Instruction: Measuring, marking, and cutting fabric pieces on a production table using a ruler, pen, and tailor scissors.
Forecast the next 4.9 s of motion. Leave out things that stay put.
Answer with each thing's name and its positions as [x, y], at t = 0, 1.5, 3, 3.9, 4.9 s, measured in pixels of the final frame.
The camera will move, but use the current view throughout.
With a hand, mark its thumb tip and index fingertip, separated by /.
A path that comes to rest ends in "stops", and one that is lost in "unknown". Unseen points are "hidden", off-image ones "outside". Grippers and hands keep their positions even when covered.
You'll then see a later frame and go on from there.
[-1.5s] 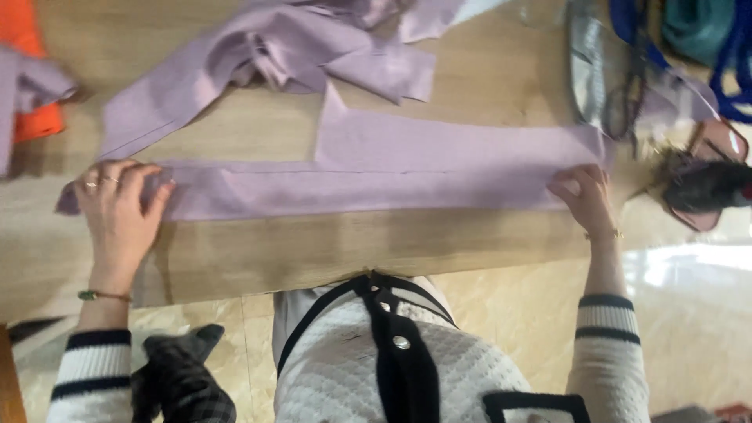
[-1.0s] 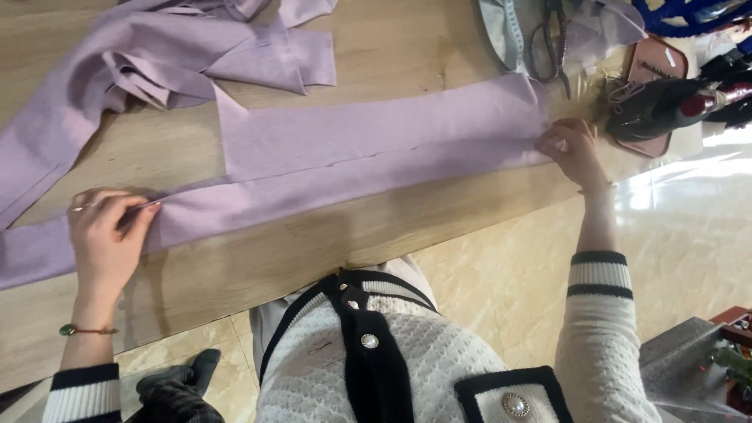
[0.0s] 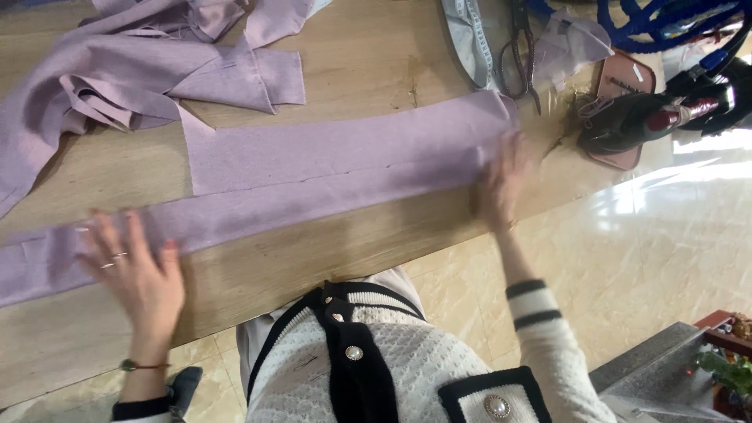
long folded lilac fabric strip: [233, 197] [257, 203] [246, 203] [258, 203] [253, 204]
left hand: [172, 235]/[128, 206] [167, 249]/[159, 231] [325, 192]/[312, 189] [288, 233]/[276, 191] outside
right hand: [492, 159]/[503, 135] [306, 226]/[309, 203] [519, 146]/[524, 141] [483, 170]/[488, 142] [334, 175]/[322, 146]

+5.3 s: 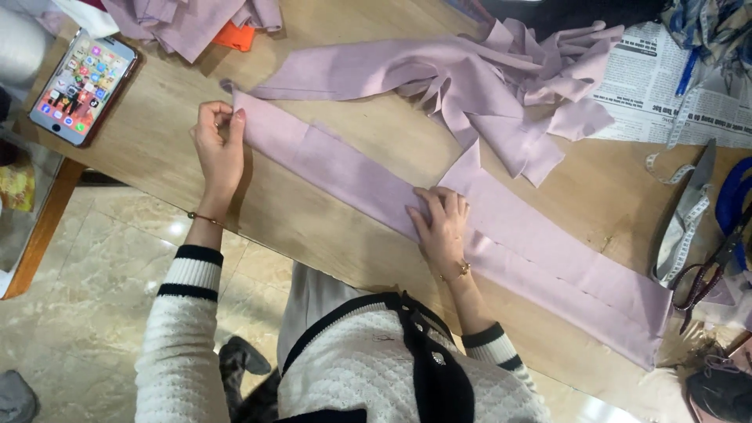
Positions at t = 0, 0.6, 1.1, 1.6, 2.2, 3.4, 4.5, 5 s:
left hand: [239, 112]/[231, 111] [244, 127]/[218, 98] [251, 140]/[232, 112] [252, 135]/[225, 105] [466, 249]/[472, 235] [468, 236]/[485, 216] [457, 241]/[448, 232] [466, 240]/[458, 235]
right hand: [408, 209]/[416, 191] [414, 211]/[429, 192] [419, 221]/[424, 224] [422, 224]/[433, 213] [593, 325]/[600, 322] [669, 352]/[673, 352] [626, 337]/[630, 335] [644, 338]/[651, 338]

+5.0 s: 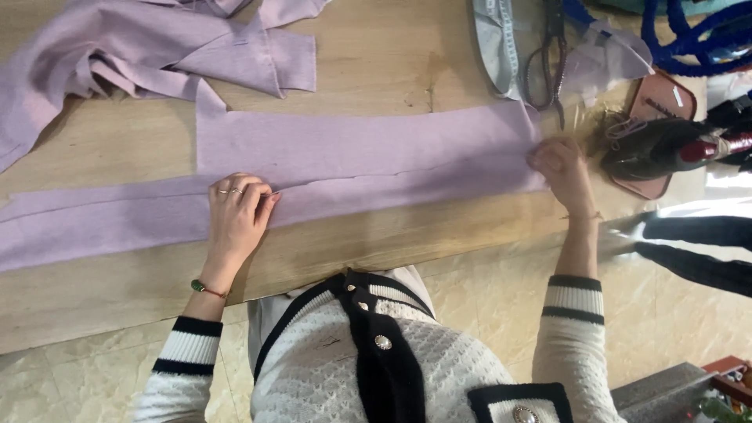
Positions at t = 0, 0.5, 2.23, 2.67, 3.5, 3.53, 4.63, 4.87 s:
right hand: [527, 160]/[534, 156] [521, 163]/[531, 159] [523, 182]/[544, 157] [327, 211]/[322, 173] [287, 246]/[285, 202] [289, 246]/[289, 203] [512, 181]/[534, 159] [526, 181]/[549, 163]

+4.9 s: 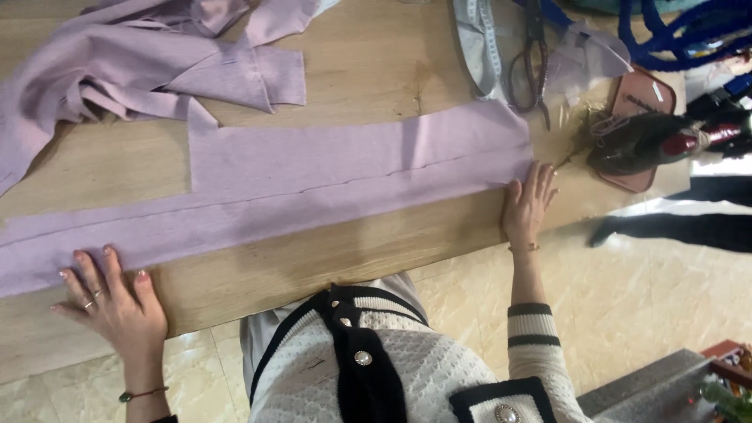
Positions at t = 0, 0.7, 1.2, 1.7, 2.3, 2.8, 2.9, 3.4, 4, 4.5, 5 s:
blue pen: hidden hidden hidden hidden hidden outside outside outside outside [127, 2] [58, 357]
right hand: [517, 180]/[538, 160] [440, 149]/[443, 111] [425, 148]/[426, 107] [325, 113]/[315, 77] outside outside outside outside outside [102, 59]/outside [35, 386]/[44, 383]

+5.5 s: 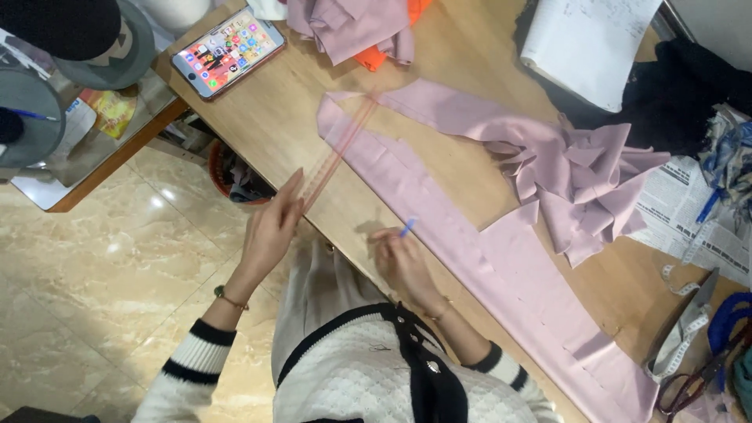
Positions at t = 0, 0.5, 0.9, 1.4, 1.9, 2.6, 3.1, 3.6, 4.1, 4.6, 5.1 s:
long clear ruler with red markings: [286, 217] [317, 248] [353, 234] [325, 127] [256, 239] [232, 246] stops
blue pen: [407, 229] [415, 232] [484, 277] [383, 295] [450, 270] [425, 259] [420, 255] [415, 256] [425, 185] [389, 133] [387, 130]
left hand: [298, 205]/[300, 172] [345, 233]/[368, 225] [431, 262]/[443, 236] [289, 87]/[297, 43] [303, 197]/[309, 183] [289, 212]/[292, 191] [292, 211]/[294, 192] [294, 211]/[295, 191] stops
right hand: [387, 236]/[368, 237] [413, 223]/[416, 198] [464, 267]/[463, 267] [375, 276]/[381, 265] [453, 262]/[420, 254] [420, 249]/[405, 247] [412, 245]/[401, 243] [404, 248]/[398, 244] [408, 186]/[405, 183] [382, 134]/[380, 130] [378, 133]/[377, 132]

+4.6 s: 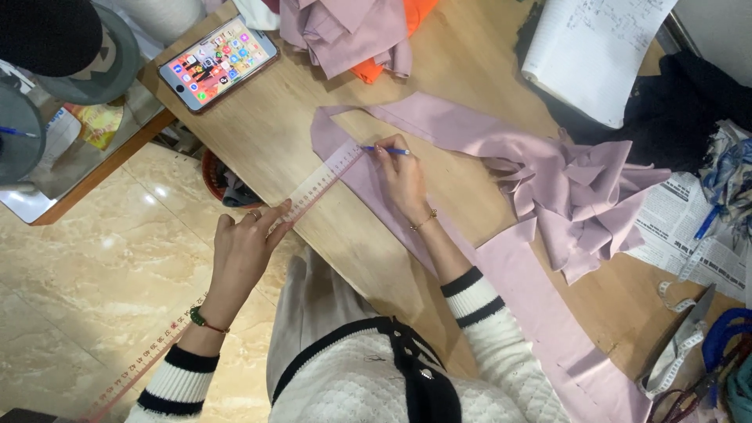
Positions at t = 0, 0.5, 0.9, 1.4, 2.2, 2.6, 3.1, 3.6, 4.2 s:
long clear ruler with red markings: [229, 264] [227, 265] [290, 308] [375, 391] [384, 411] [384, 411] [388, 410] [379, 402] [382, 403]
blue pen: [385, 149] [384, 147] [484, 265] [531, 335] [534, 307] [524, 298] [524, 296] [525, 296] [531, 308]
left hand: [289, 226]/[288, 207] [292, 228]/[289, 207] [331, 282]/[334, 262] [418, 359]/[421, 340] [414, 377]/[417, 357] [418, 377]/[420, 357] [426, 369]/[428, 348] [422, 359]/[422, 340] [423, 360]/[425, 342]
right hand: [378, 150]/[376, 146] [374, 149]/[374, 148] [477, 262]/[473, 256] [527, 331]/[522, 327] [511, 311]/[516, 306] [501, 303]/[511, 303] [503, 301]/[513, 302] [502, 300]/[513, 301] [539, 301]/[511, 292]

